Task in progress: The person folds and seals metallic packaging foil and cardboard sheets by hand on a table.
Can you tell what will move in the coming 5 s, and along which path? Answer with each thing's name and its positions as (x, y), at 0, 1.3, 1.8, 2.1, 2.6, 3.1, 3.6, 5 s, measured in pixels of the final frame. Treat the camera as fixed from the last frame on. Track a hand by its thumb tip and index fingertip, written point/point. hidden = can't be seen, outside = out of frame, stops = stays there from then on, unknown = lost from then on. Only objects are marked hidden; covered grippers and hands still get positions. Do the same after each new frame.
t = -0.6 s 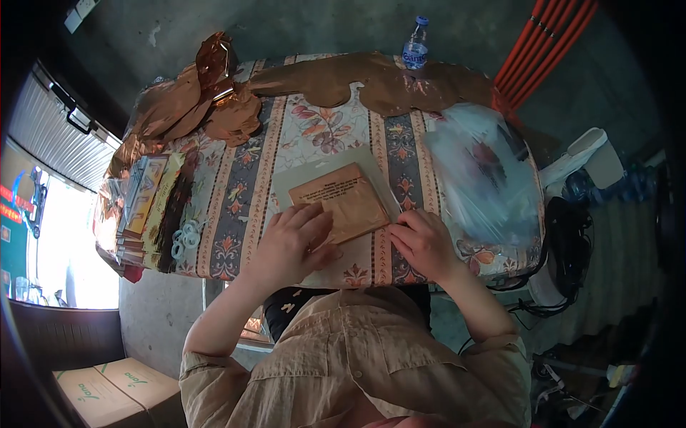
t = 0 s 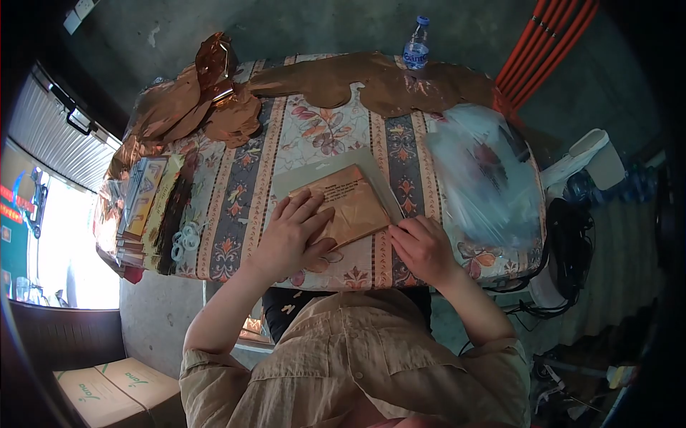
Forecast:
left hand: (329, 243)/(329, 211) (330, 243)/(329, 207) (328, 246)/(329, 206) (328, 245)/(329, 203) (330, 248)/(328, 203) (320, 291)/(327, 277) (317, 291)/(324, 276) (306, 206)/(310, 181)
right hand: (395, 241)/(393, 229) (385, 235)/(393, 234) (385, 234)/(384, 222) (382, 236)/(384, 228) (394, 235)/(398, 225) (336, 252)/(343, 245) (336, 249)/(341, 244) (377, 238)/(379, 237)

